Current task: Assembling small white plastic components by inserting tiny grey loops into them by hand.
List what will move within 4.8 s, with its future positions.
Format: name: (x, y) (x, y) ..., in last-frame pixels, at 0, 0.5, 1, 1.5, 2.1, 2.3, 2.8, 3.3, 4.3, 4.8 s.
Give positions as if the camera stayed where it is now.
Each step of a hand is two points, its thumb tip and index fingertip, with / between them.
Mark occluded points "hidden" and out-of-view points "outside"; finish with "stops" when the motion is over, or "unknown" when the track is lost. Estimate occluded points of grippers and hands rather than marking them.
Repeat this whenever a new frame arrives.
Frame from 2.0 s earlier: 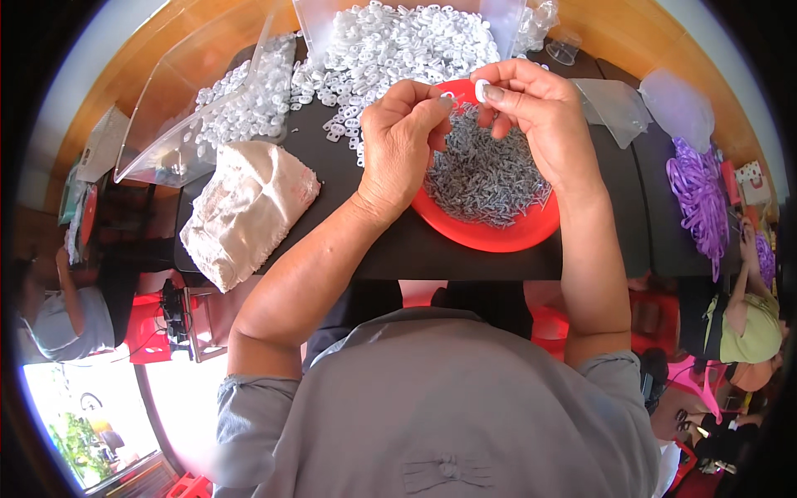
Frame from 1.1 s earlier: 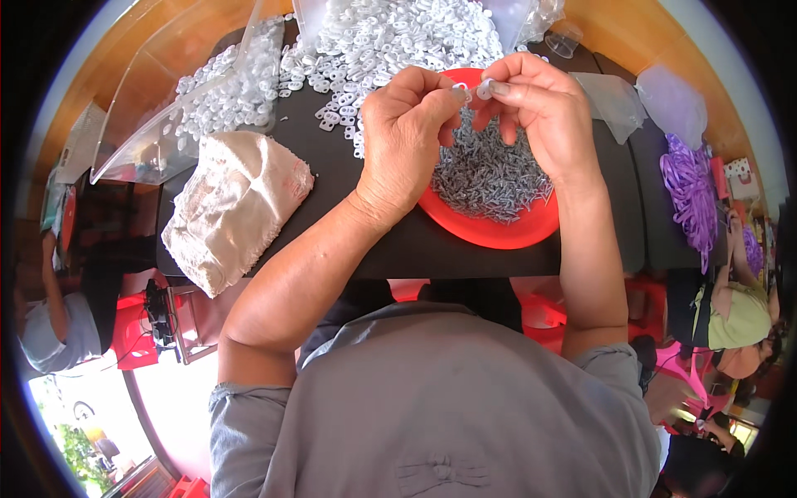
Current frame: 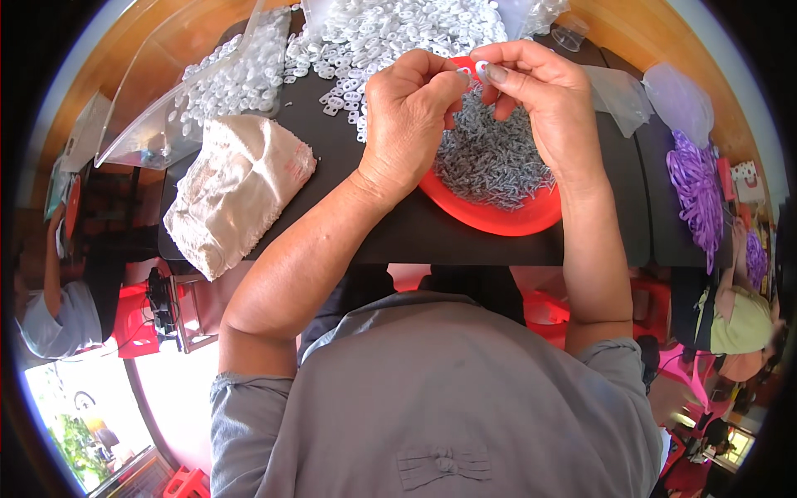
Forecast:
flat white plastic tab with holes: (464, 73) (462, 70) (468, 69) (472, 72) (478, 75) (485, 86) (484, 95) (481, 105) (486, 86) (472, 88)
small round white plastic wheel: (482, 70) (473, 69) (481, 65) (483, 66) (488, 70) (492, 77) (489, 85) (484, 96) (489, 75) (475, 80)
left hand: (463, 77)/(462, 85) (458, 72)/(460, 82) (467, 70)/(465, 81) (473, 73)/(470, 84) (486, 88)/(473, 79) (496, 97)/(485, 72) (498, 110)/(488, 72) (498, 121)/(483, 86) (495, 101)/(488, 62) (487, 99)/(478, 74)
right hand: (493, 68)/(475, 56) (490, 62)/(472, 57) (495, 61)/(480, 66) (492, 62)/(478, 72) (499, 64)/(488, 81) (503, 69)/(493, 89) (501, 74)/(489, 95) (496, 85)/(490, 111) (505, 65)/(493, 88) (496, 72)/(480, 98)

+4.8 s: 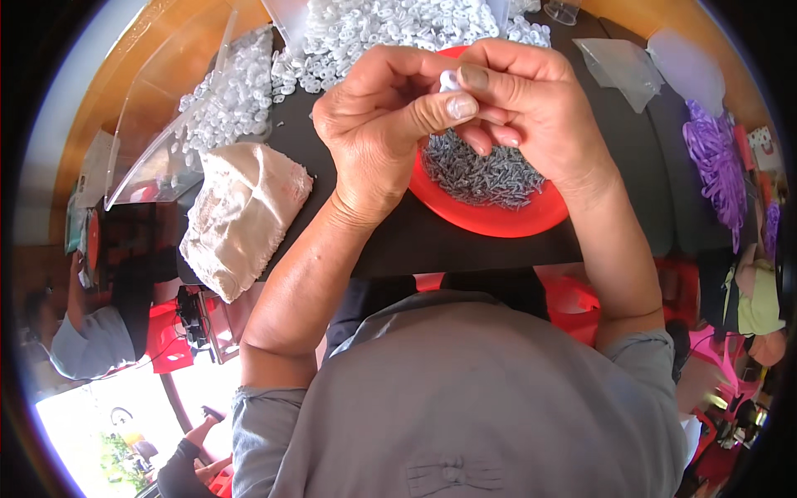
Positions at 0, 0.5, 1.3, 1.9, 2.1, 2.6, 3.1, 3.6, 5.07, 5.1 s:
flat white plastic tab with holes: (447, 87) (441, 67) (442, 73) (444, 65) (451, 68) (443, 72) (436, 60) (444, 68) (434, 60) (434, 60)
small round white plastic wheel: (450, 78) (448, 60) (451, 67) hidden hidden hidden hidden hidden (463, 51) (463, 52)
left hand: (464, 97)/(450, 71) (454, 72)/(446, 59) (438, 79)/(442, 85) (439, 71)/(444, 79) (447, 72)/(450, 79) (443, 72)/(446, 83) (436, 65)/(440, 77) (446, 74)/(444, 83) (432, 66)/(434, 76) (432, 67)/(434, 77)
right hand: (470, 65)/(459, 96) (461, 57)/(450, 75) (461, 61)/(455, 66) (475, 52)/(470, 46) (473, 60)/(475, 55) (460, 67)/(461, 67) (463, 58)/(465, 55) (462, 66)/(467, 64) (474, 52)/(458, 30) (474, 52)/(458, 30)

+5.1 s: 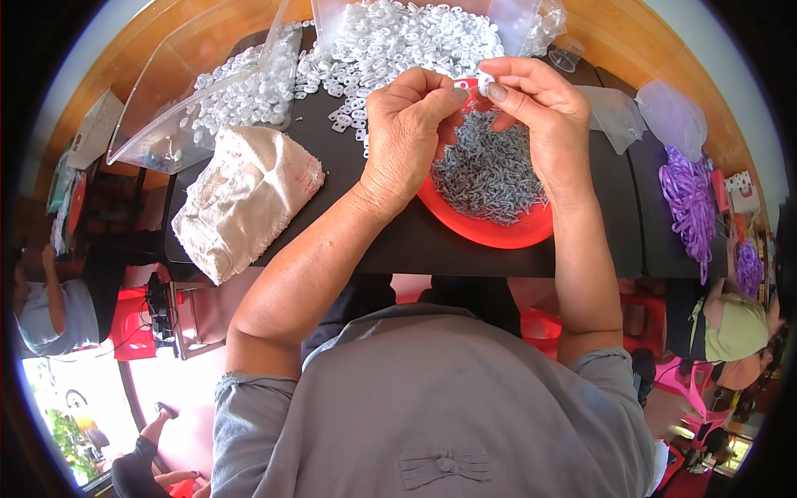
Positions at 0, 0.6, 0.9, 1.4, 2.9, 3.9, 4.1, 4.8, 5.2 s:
flat white plastic tab with holes: (461, 86) (462, 86) (463, 90) (463, 91) (464, 89) (476, 121) (474, 118) (472, 87) (467, 92)
small round white plastic wheel: (486, 83) (486, 85) (486, 86) (484, 88) (474, 87) (478, 112) (475, 110) (479, 85) (478, 88)
left hand: (459, 91)/(457, 100) (459, 94)/(459, 103) (460, 96)/(459, 104) (461, 97)/(460, 104) (465, 94)/(466, 99) (497, 132)/(477, 107) (496, 127)/(475, 107) (467, 95)/(466, 93) (461, 96)/(466, 99)
right hand: (495, 86)/(485, 65) (497, 86)/(484, 69) (496, 88)/(486, 69) (493, 88)/(481, 72) (483, 86)/(472, 97) (491, 101)/(473, 117) (491, 101)/(475, 122) (487, 85)/(478, 96) (476, 90)/(472, 90)

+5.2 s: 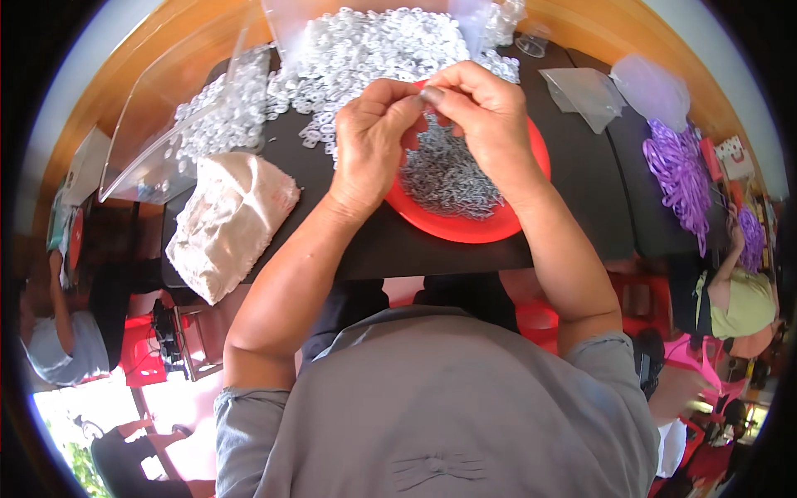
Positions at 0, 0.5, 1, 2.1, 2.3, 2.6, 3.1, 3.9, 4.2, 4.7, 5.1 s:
flat white plastic tab with holes: (420, 93) (414, 100) (418, 92) (406, 115) (405, 115) (404, 112) hidden hidden hidden (426, 104) (426, 103)
small round white plastic wheel: hidden hidden hidden hidden hidden hidden (440, 56) (471, 134) (468, 134) (458, 99) (443, 93)
left hand: (415, 98)/(422, 100) (408, 104)/(411, 108) (415, 96)/(419, 106) (458, 145)/(453, 150) (456, 146)/(451, 148) (456, 138)/(452, 142) (416, 104)/(418, 113) (419, 102)/(419, 112) (429, 107)/(426, 118) (422, 101)/(422, 113) unknown
right hand: (430, 90)/(426, 91) (440, 84)/(435, 89) (439, 85)/(435, 82) (434, 56)/(429, 54) (402, 57)/(400, 51) (395, 59)/(391, 49) (443, 58)/(439, 61) (483, 126)/(485, 121) (475, 136)/(477, 128) (463, 94)/(462, 103) (448, 86)/(446, 96)

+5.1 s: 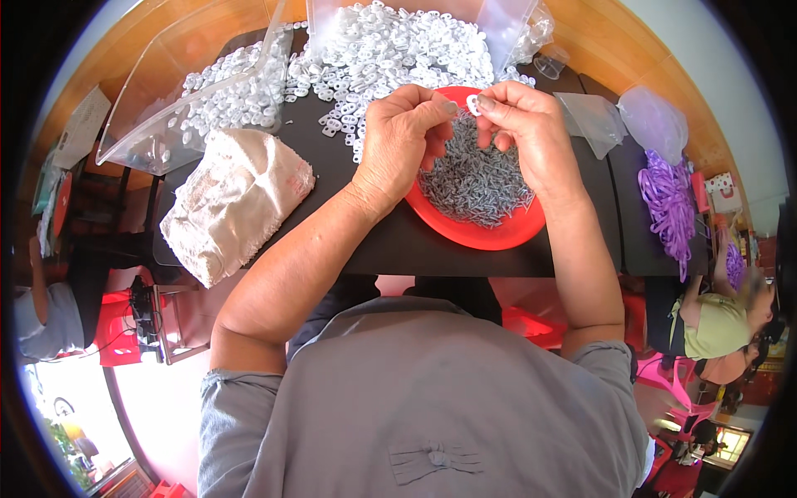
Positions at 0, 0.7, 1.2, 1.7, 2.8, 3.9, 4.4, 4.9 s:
flat white plastic tab with holes: (457, 112) (458, 110) (464, 112) (466, 118) (467, 131) (466, 116) stops
small round white plastic wheel: (474, 105) (469, 103) (475, 106) (477, 117) (474, 123) (474, 115) (489, 112) hidden
right hand: (481, 99)/(476, 108) (477, 102)/(470, 109) (486, 100)/(475, 108) (487, 106)/(477, 116) (486, 115)/(473, 131) (482, 117)/(476, 117) (495, 106)/(486, 111) (489, 115)/(486, 115)

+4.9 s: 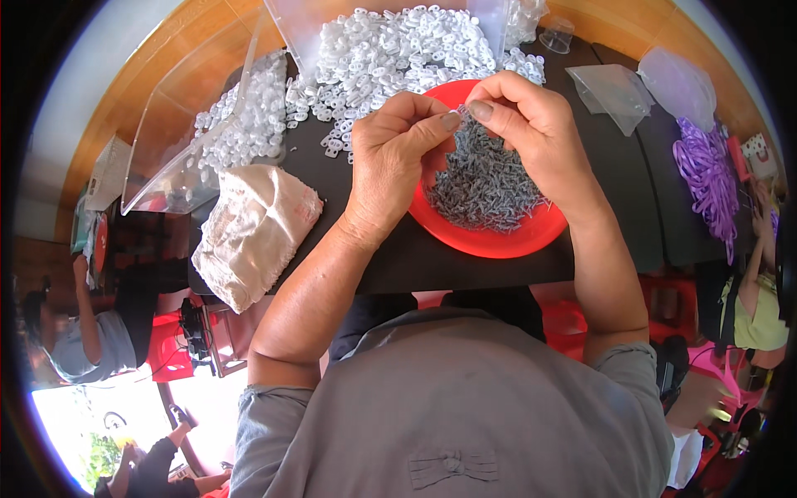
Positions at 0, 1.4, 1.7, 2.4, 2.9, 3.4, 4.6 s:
small round white plastic wheel: hidden hidden hidden hidden hidden (480, 94) (461, 102)
right hand: (479, 110)/(478, 110) (473, 117)/(474, 117) (463, 122)/(464, 123) (470, 105)/(463, 102) (465, 110)/(460, 110) (488, 96)/(471, 79) (474, 103)/(459, 94)

